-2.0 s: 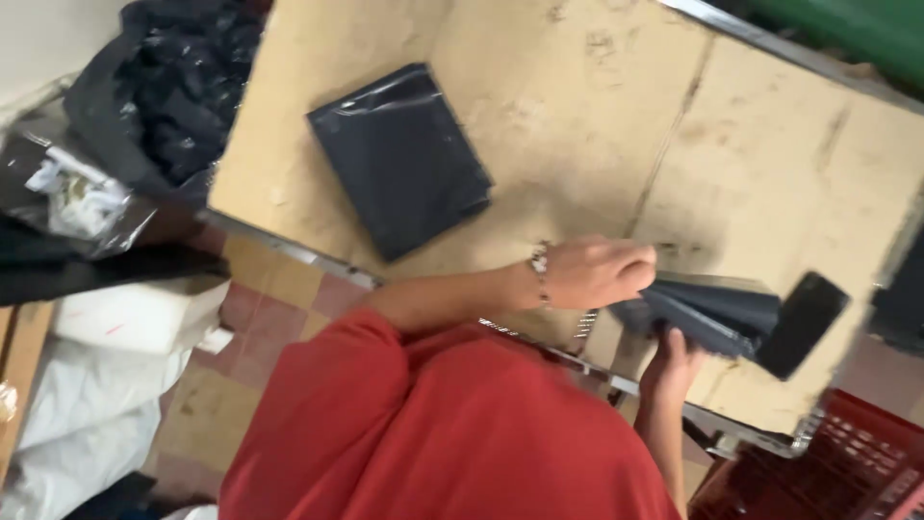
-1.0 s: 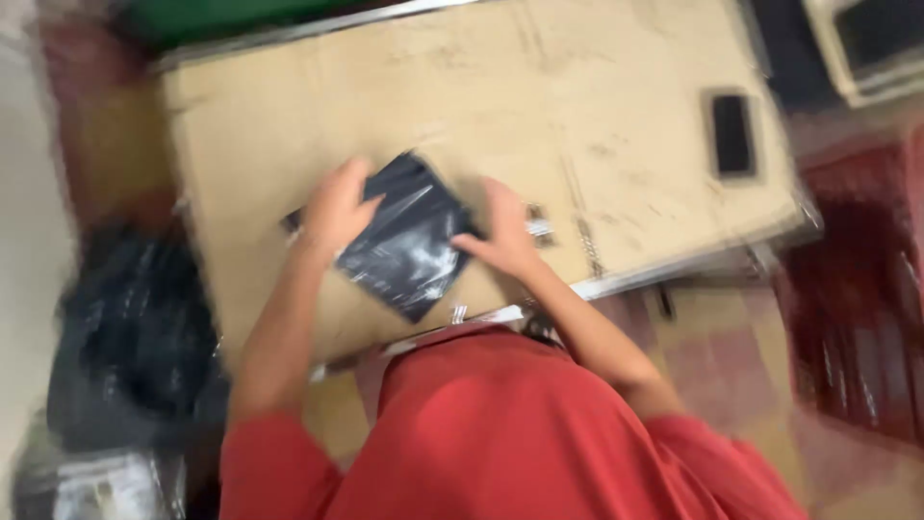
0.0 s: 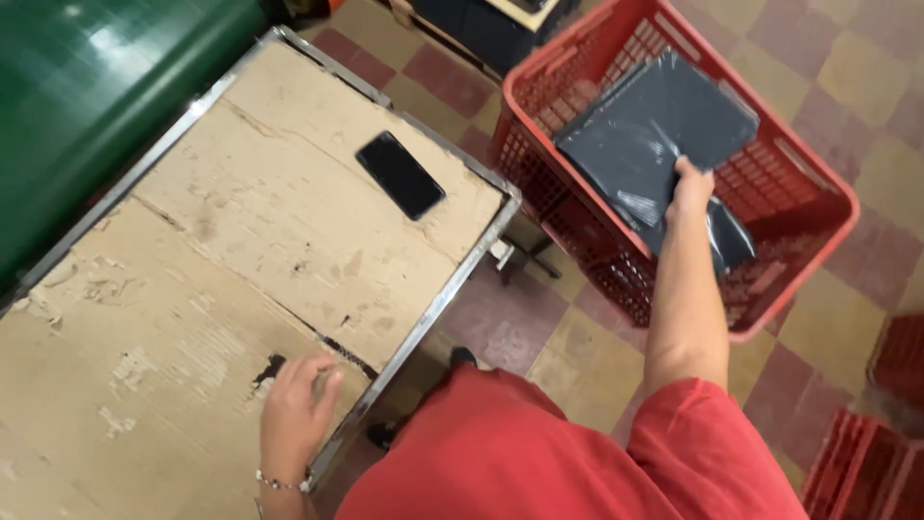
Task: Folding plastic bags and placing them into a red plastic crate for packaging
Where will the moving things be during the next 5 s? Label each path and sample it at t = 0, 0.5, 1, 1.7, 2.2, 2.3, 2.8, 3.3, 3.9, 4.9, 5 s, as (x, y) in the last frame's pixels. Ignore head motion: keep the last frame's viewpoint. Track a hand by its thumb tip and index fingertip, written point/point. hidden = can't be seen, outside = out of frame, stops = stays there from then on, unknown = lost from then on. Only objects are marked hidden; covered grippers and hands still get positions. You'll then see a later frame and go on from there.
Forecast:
black plastic bag bundle: (657, 144) (640, 124) hidden hidden hidden hidden hidden hidden hidden hidden hidden
black plastic bag bundle: hidden hidden hidden outside outside outside (70, 500) (102, 499) (96, 505) outside outside
black plastic bag bundle: hidden hidden hidden (8, 75) outside outside stops
left hand: (337, 374)/(333, 370) (259, 430)/(261, 430) (81, 399)/(86, 396) outside outside outside outside/(75, 499) (106, 498)/(114, 490) outside outside outside
right hand: (681, 157)/(696, 146) (636, 137)/(701, 141) (251, 251)/(251, 227) (117, 139)/(136, 159) (221, 265)/(236, 278) (214, 333)/(213, 358) (260, 412)/(246, 384) (255, 396)/(259, 401) (251, 386)/(259, 396) (250, 491)/(234, 477) (295, 483)/(282, 483)

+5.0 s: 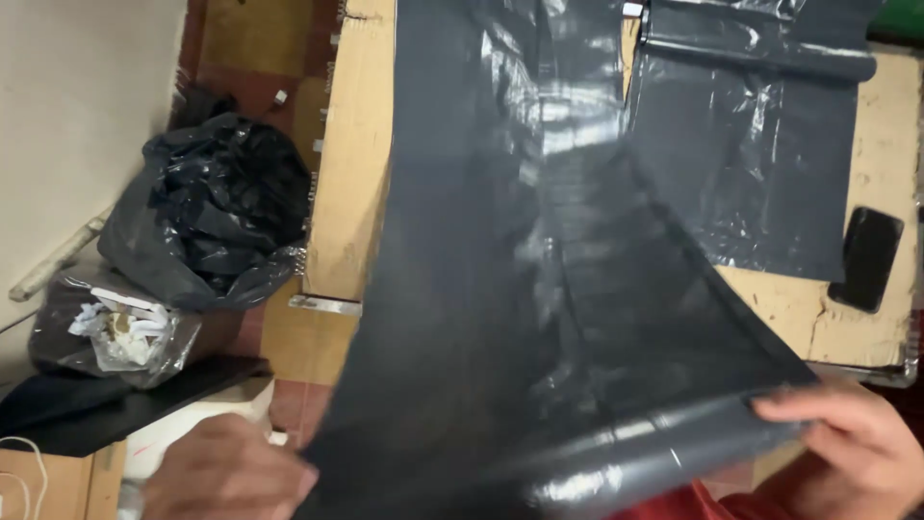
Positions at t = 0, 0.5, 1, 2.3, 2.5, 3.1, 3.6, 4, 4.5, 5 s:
black plastic bag bundle: (520, 274) (503, 127) (511, 132) (508, 199) (509, 199) (521, 224) (504, 228) (439, 194) stops
black plastic bag bundle: (751, 144) (751, 144) (751, 144) (751, 144) (751, 144) (751, 144) (751, 144) (843, 149) outside outside
left hand: (287, 497)/(298, 486) outside/(354, 11) (397, 73)/(385, 68) (441, 267)/(431, 240) (443, 279)/(436, 277) (449, 191)/(447, 201) (440, 203)/(426, 201) (581, 191)/(575, 162) (669, 259)/(678, 201) (657, 266)/(670, 203)
right hand: (792, 417)/(755, 394) (627, 60)/(635, 63) (600, 41)/(625, 10) (548, 272)/(541, 224) (476, 286)/(468, 245) (560, 265)/(548, 273) (555, 251)/(549, 255) (798, 190)/(848, 189) (800, 192)/(825, 193) (794, 218)/(834, 209)

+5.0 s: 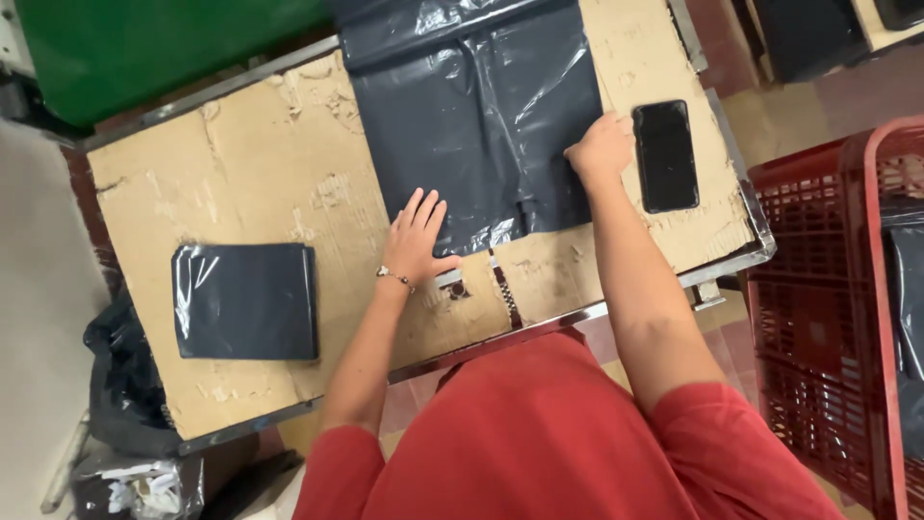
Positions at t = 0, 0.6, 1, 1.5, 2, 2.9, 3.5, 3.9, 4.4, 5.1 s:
black plastic bag bundle: (474, 116) (465, 87) (442, 305) (419, 141) (450, 117) (457, 174) (461, 183) (500, 202) (528, 193) (263, 260)
left hand: (462, 267)/(444, 204) (424, 235)/(423, 216) (351, 493)/(367, 488) (183, 89)/(256, 80) (338, 106)/(324, 106) (328, 140)/(345, 136) (431, 268)/(425, 273) (441, 152)/(461, 194) (474, 163)/(451, 161) (169, 303)/(160, 319)
right hand: (575, 153)/(604, 127) (588, 78)/(615, 38) (705, 354)/(707, 334) (550, 26)/(571, 10) outside (566, 185)/(558, 184) (465, 269)/(439, 220) (534, 268)/(526, 262) (564, 236)/(538, 237) (332, 264)/(333, 246)

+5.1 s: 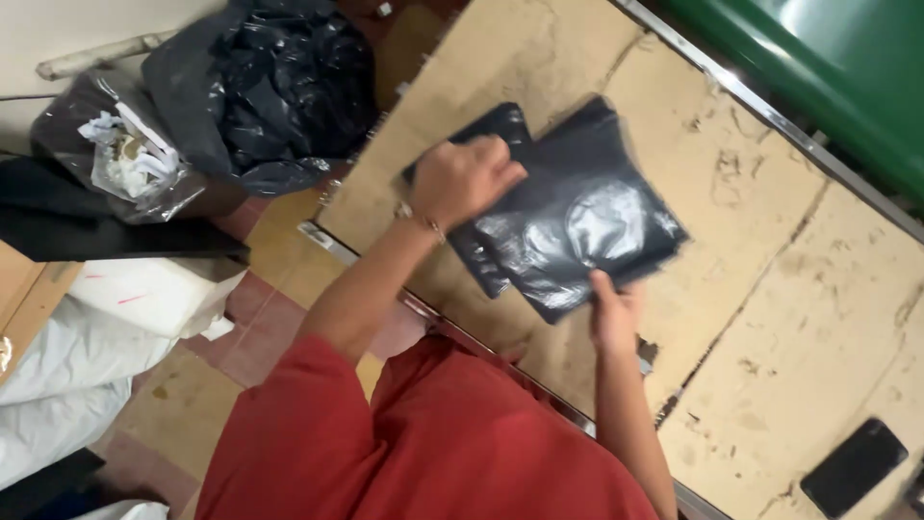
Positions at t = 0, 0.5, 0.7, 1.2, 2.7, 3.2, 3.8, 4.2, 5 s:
black plastic bag bundle: (476, 217) (537, 290) (567, 326) (664, 441) hidden hidden hidden hidden hidden
black plastic bag bundle: (585, 214) (516, 196) (508, 207) (701, 416) outside outside outside hidden hidden
left hand: (527, 177)/(496, 172) (477, 150)/(456, 127) (492, 159)/(483, 134) (814, 512)/(878, 472) outside outside (601, 324)/(591, 325) (610, 117)/(601, 119) (626, 18)/(606, 37)
right hand: (594, 262)/(608, 251) (534, 245)/(556, 238) (549, 249)/(612, 231) (719, 508)/(750, 490) outside outside (778, 334)/(778, 325) (790, 258)/(783, 252) (855, 189)/(834, 190)

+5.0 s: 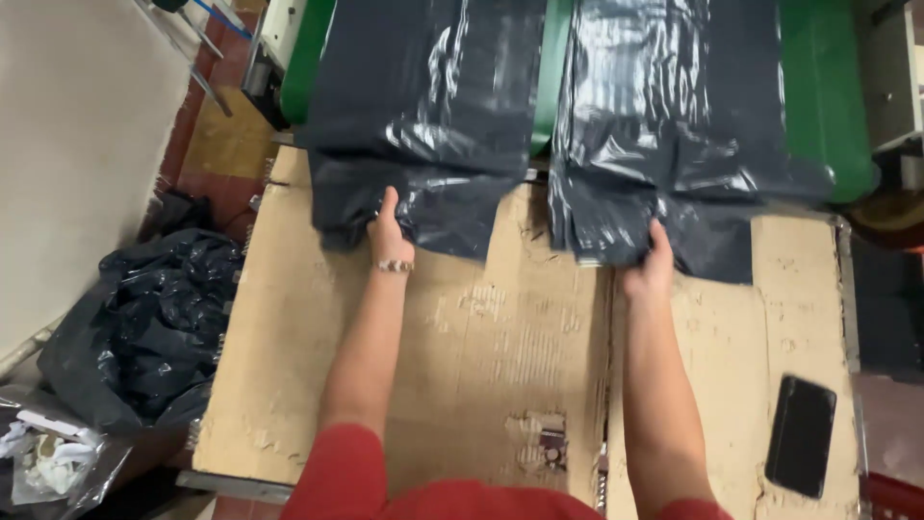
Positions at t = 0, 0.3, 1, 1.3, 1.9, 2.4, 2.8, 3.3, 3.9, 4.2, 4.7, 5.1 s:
black plastic bag bundle: (422, 123) (392, 255) (382, 342) (377, 355) (373, 354) outside (332, 443) (410, 278) (414, 281) (416, 281) (406, 357) (402, 361)
black plastic bag bundle: (671, 137) (658, 270) (644, 378) stops
left hand: (394, 184)/(395, 195) (342, 343)/(354, 347) (391, 353)/(380, 323) (392, 427)/(390, 426) (369, 519)/(359, 432) outside (106, 377)/(138, 354) (304, 239)/(295, 242) (438, 303)/(429, 268) (387, 258)/(403, 257) (261, 319)/(285, 299) (291, 398)/(309, 368)
right hand: (651, 216)/(642, 218) (615, 400)/(578, 392) (479, 434)/(485, 415) (487, 417)/(477, 419) (466, 398)/(473, 366) outside (545, 447)/(548, 445) (497, 219)/(514, 210) (488, 195)/(529, 192) (495, 206)/(501, 196) (511, 399)/(496, 376) (503, 407)/(496, 375)

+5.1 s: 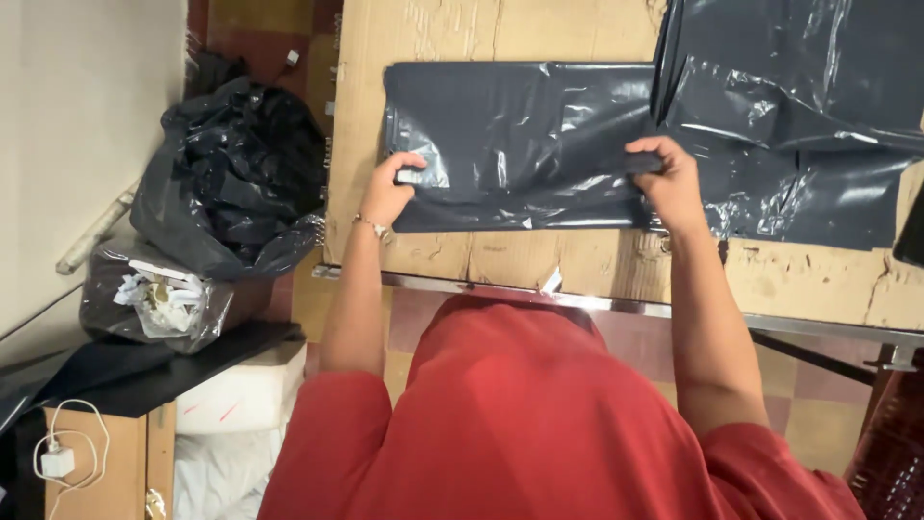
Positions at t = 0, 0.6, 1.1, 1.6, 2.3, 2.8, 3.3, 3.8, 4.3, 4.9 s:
black plastic bag bundle: (520, 147) (519, 157) (529, 211) (548, 195) (486, 169) stops
black plastic bag bundle: (794, 118) (794, 118) (794, 118) (794, 118) (788, 106) (819, 89) (811, 101) (805, 108) (768, 111) (780, 110)
left hand: (407, 195)/(424, 162) (433, 238)/(426, 213) (497, 231)/(497, 236) (494, 167)/(469, 163) (814, 101)/(812, 95) (780, 201)/(719, 185) (792, 187)/(801, 178) (771, 261)/(790, 233) (724, 245)/(731, 200) (722, 243)/(725, 197)
right hand: (631, 183)/(627, 148) (610, 222)/(601, 210) (517, 288)/(511, 274) (583, 242)/(570, 240) outside outside outside/(915, 150) (879, 187)/(912, 147) (847, 182)/(872, 183) (877, 181)/(878, 183)

